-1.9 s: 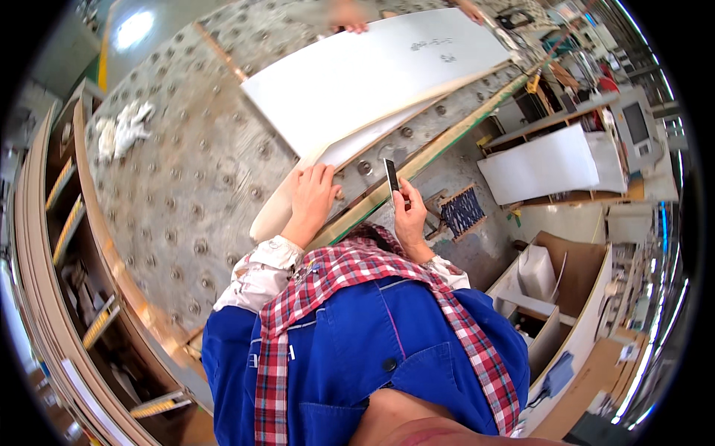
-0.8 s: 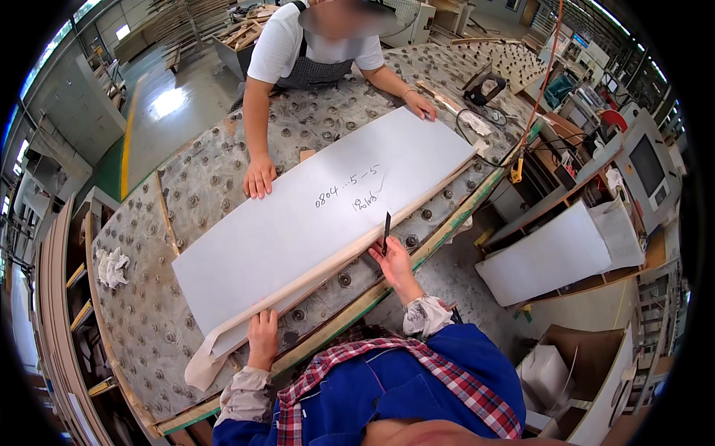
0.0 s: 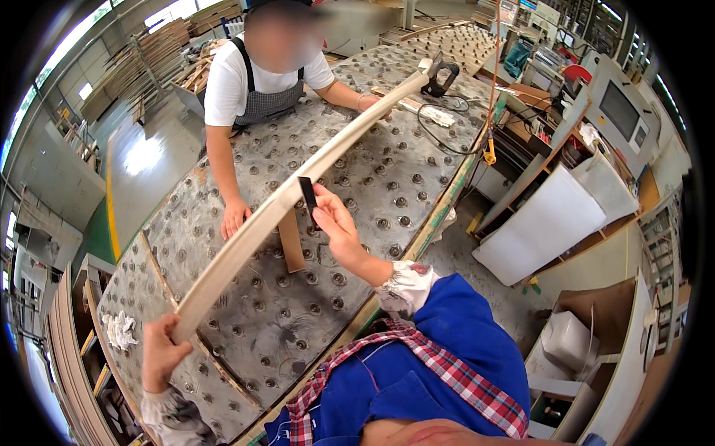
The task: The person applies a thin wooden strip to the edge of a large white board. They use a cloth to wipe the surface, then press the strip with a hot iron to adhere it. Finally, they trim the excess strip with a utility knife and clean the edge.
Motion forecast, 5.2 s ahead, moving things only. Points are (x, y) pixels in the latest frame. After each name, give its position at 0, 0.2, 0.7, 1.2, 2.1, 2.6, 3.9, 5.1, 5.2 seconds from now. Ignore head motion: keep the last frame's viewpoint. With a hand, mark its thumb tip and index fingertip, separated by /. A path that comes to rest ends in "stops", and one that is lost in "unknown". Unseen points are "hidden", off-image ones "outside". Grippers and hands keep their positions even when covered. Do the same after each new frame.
large white and brown board: (279, 209) (279, 187) (288, 168) (284, 157) stops
black utility knife blade: (309, 198) (292, 183) (380, 94) (373, 72) (377, 66) (375, 70) (374, 72) (368, 72) (365, 71)
thin wooden veneer strip: (285, 197) (274, 161) (274, 129) (274, 121) (275, 121) (276, 122) (275, 124) (271, 126) (270, 126)
left hand: (186, 341)/(180, 325) (168, 317)/(163, 292) (223, 197)/(204, 174) (227, 185)/(203, 161) (222, 185)/(202, 168) (222, 185)/(202, 168) (225, 182)/(204, 165) stops
right hand: (318, 211)/(311, 205) (301, 190)/(297, 187) (383, 101)/(379, 100) (372, 74)/(370, 75) (376, 69)/(376, 72) (376, 71)/(375, 73) (378, 72)/(374, 65) (369, 72)/(369, 66) (366, 72)/(367, 66)

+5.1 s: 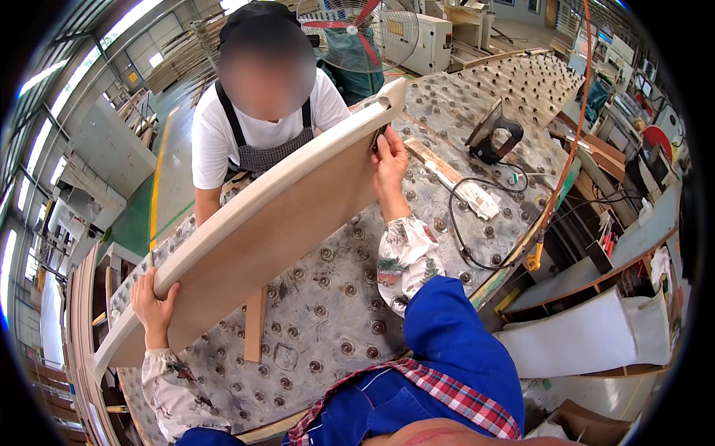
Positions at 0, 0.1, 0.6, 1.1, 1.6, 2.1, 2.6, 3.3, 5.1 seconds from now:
large white and brown board: (271, 232) (271, 233) (262, 237) (243, 260) (262, 251) stops
black utility knife blade: (380, 136) (374, 136) (341, 146) (286, 178) (234, 218) (196, 253) (166, 284) (124, 333) (222, 394)
thin wooden veneer strip: (257, 194) (256, 194) (249, 202) (239, 211) (218, 234) (184, 274) (184, 274) (184, 274) (106, 404)
left hand: (175, 285)/(154, 269) (174, 284)/(154, 268) (176, 283)/(154, 265) (165, 299)/(140, 276) (110, 354)/(106, 351) (165, 393)/(167, 392) (180, 408)/(180, 408) (107, 380)/(119, 371) (120, 390)/(119, 383)
right hand: (380, 137)/(384, 126) (376, 138)/(380, 127) (340, 158)/(345, 147) (289, 189)/(291, 180) (236, 231)/(238, 225) (199, 264)/(200, 258) (172, 295)/(172, 288) (130, 340)/(129, 336) (230, 399)/(223, 394)

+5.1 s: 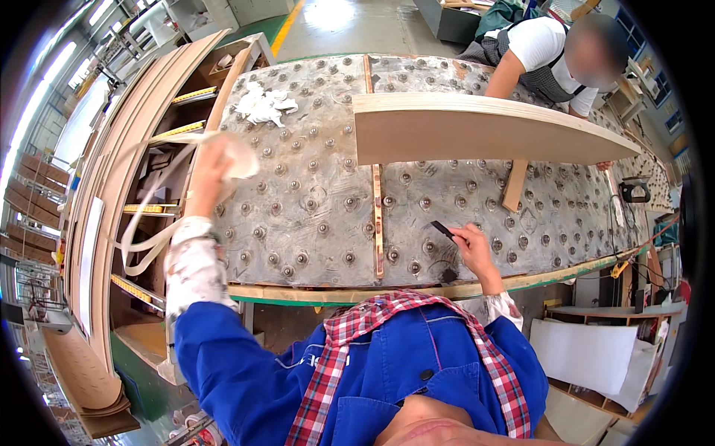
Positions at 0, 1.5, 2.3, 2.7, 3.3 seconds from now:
large white and brown board: (492, 132) (546, 140) (531, 167) (493, 216) (494, 239)
black utility knife blade: (445, 231) (631, 175) (643, 164) (620, 177) (599, 192)
thin wooden veneer strip: (173, 184) (281, 166) stops
left hand: (216, 173)/(228, 160) (288, 136)/(275, 127) (215, 159)/(216, 168) (276, 169)/(268, 200) (300, 196)/(289, 225)
right hand: (455, 239)/(451, 230) (631, 176)/(627, 168) (643, 161)/(640, 156) (620, 174)/(616, 179) (597, 190)/(595, 196)

